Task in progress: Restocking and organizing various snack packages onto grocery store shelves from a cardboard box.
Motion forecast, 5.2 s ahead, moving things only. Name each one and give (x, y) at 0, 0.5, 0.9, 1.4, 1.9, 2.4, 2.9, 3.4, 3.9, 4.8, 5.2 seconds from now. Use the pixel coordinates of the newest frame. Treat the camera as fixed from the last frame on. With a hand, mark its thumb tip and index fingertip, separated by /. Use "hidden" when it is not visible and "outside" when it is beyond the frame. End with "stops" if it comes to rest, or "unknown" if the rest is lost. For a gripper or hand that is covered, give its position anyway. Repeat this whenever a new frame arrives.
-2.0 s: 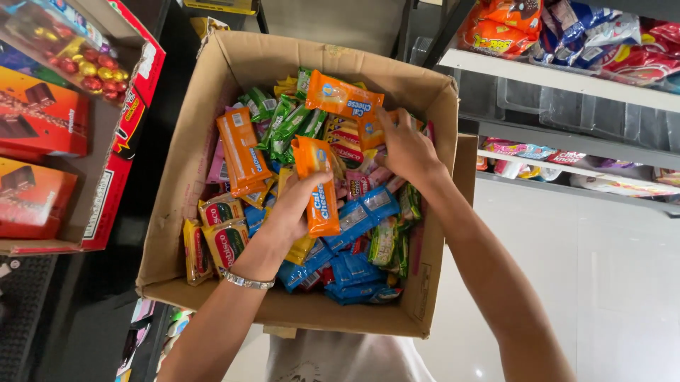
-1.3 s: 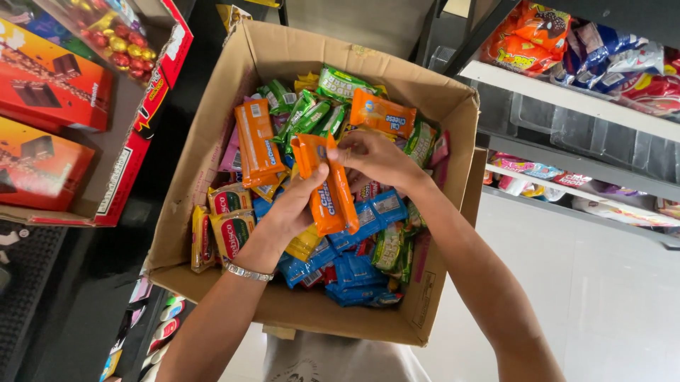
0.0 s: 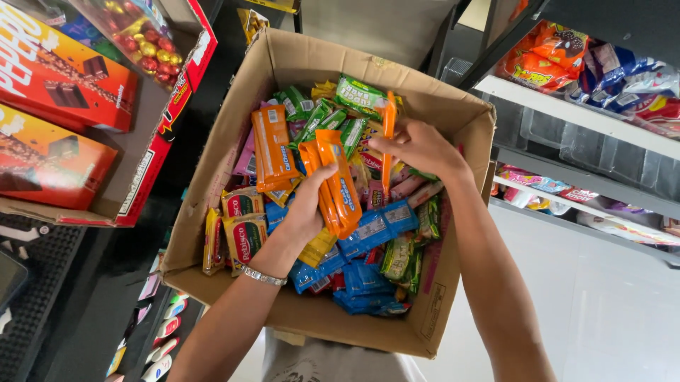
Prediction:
stack of orange Cal Cheese packs: (333, 183) (273, 226) (232, 245) (227, 238) (235, 237) (231, 237) (222, 233) (233, 235) (230, 236) (242, 237) (257, 251)
orange Cal Cheese pack: (388, 143) (278, 233) hidden hidden hidden hidden hidden hidden hidden hidden hidden
orange Cal Cheese pack: (275, 143) (275, 143) (272, 147) (273, 151) (293, 233) (278, 196) (249, 192) (252, 224) (248, 227) hidden hidden
orange Cal Cheese pack: (261, 152) (261, 152) (261, 152) (261, 152) (261, 152) (261, 152) (261, 152) (261, 152) (268, 151) (317, 217) (263, 242)
left hand: (334, 165)/(347, 168) (265, 201)/(277, 190) (226, 229)/(232, 220) (220, 224)/(229, 214) (221, 219)/(242, 208) (224, 222)/(235, 203) (221, 219)/(221, 205) (235, 230)/(229, 210) (245, 229)/(229, 212) (251, 232)/(242, 210) (249, 244)/(260, 219)
right hand: (376, 148)/(391, 131) (285, 180)/(299, 175) (255, 172)/(285, 140) (291, 166)/(291, 148) (300, 211)/(291, 194) (266, 158)/(261, 153) (297, 205)/(291, 211) (297, 258)/(282, 249) (270, 191)/(269, 152) (315, 164)/(314, 156) (233, 207)/(223, 198)

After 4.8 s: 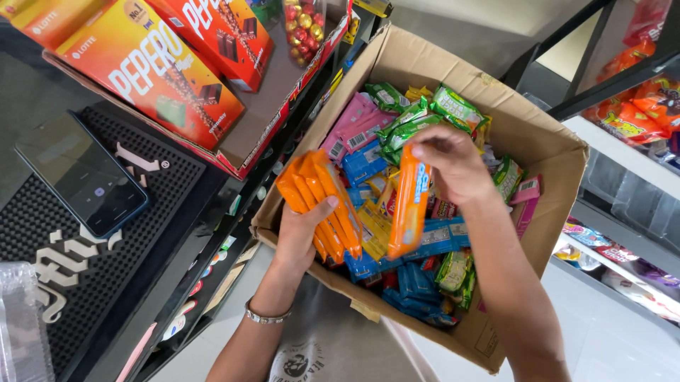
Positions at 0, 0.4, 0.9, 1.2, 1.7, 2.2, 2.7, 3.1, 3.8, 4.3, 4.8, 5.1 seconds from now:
stack of orange Cal Cheese packs: (322, 205) (334, 220) (307, 269) (313, 346) outside outside (58, 360) (68, 377) outside outside outside outside
orange Cal Cheese pack: (410, 199) (355, 215) (287, 334) outside outside hidden hidden hidden hidden hidden hidden hidden
clear plastic tray: (20, 324) (20, 324) (20, 324) (20, 324) (20, 324) (20, 324) (20, 324) (56, 369) (76, 376) outside (89, 380) (83, 376)
left hand: (334, 201)/(325, 179) (331, 212)/(338, 192) (287, 271)/(306, 242) (290, 362)/(309, 318) outside outside outside outside (18, 381)/(22, 360) outside outside outside
right hand: (412, 151)/(413, 143) (338, 172)/(336, 160) (324, 316)/(309, 321) outside outside outside outside outside outside outside outside/(88, 352) outside

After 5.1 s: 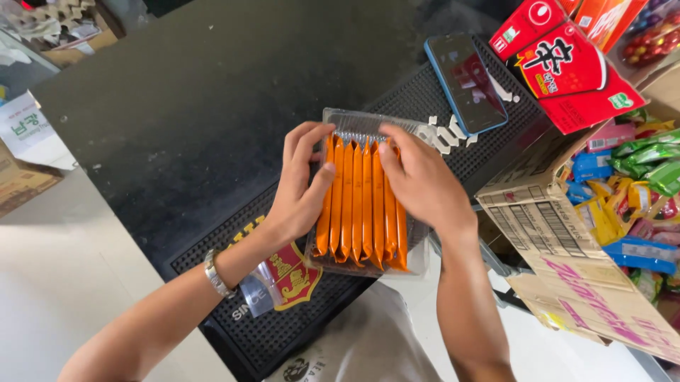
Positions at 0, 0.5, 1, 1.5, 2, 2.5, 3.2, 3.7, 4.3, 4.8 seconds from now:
stack of orange Cal Cheese packs: (361, 202) (356, 202) (359, 202) (350, 204) (342, 196) (349, 193) (349, 193) hidden hidden hidden
left hand: (328, 164)/(330, 129) (356, 143)/(363, 127) (360, 146)/(366, 124) (337, 180)/(347, 143) (327, 177)/(336, 141) (346, 203)/(360, 160) outside/(575, 365) (605, 349)/(604, 351) (566, 239)/(560, 235) (545, 216)/(542, 214)
right hand: (385, 147)/(390, 126) (377, 150)/(387, 154) (394, 159)/(399, 146) (367, 220)/(386, 178) (331, 229)/(362, 189) (349, 240)/(385, 198) outside outside (675, 336)/outside (544, 282)/(540, 249)

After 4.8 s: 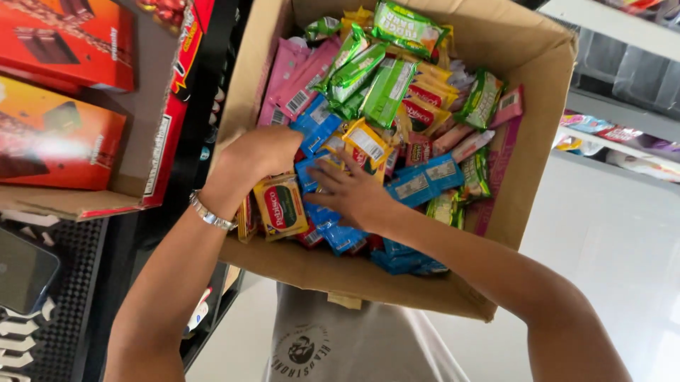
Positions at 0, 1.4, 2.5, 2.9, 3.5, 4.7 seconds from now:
small yellow brownie packet: (365, 142) (365, 142) (325, 138) (312, 136) (384, 220) (385, 212)
small yellow brownie packet: hidden hidden hidden (465, 158) (563, 285) (410, 231)
yellow Rebisco cracker pack: (356, 159) (393, 182) (410, 202) (419, 213) stops
left hand: (284, 159)/(286, 154) (361, 211)/(383, 198) (352, 153)/(350, 127) (323, 153)/(324, 130) (378, 229)/(381, 198) (408, 245)/(397, 220)
right hand: (339, 217)/(307, 196) (423, 187)/(417, 167) (371, 163)/(368, 142) (469, 165)/(454, 144) (567, 290)/(588, 263) (434, 281)/(436, 278)

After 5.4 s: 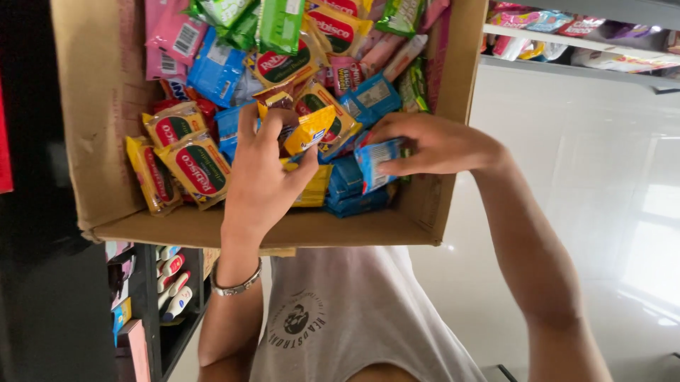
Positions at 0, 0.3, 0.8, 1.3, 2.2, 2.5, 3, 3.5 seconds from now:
small yellow brownie packet: (276, 104) (323, 112) hidden hidden hidden hidden hidden hidden
small yellow brownie packet: (309, 129) (352, 143) (285, 127) (265, 152) (371, 163) (436, 166) (577, 143) (679, 57)
small blue snack packet: (378, 164) (383, 154) (323, 155) (295, 168) (384, 195) (457, 189) (584, 171) outside
small yellow brownie packet: hidden hidden hidden hidden (428, 129) (522, 144) (657, 141) outside
left hand: (314, 148)/(293, 118) (356, 169)/(343, 136) (297, 149)/(291, 116) (275, 170)/(258, 147) (371, 187)/(366, 162) (441, 186)/(436, 156) (576, 156)/(576, 126) outside
right hand: (382, 174)/(368, 149) (381, 165)/(372, 123) (335, 125)/(329, 84) (394, 198)/(400, 200) (465, 99)/(438, 92) (527, 162)/(552, 112) (639, 174)/(670, 121) outside

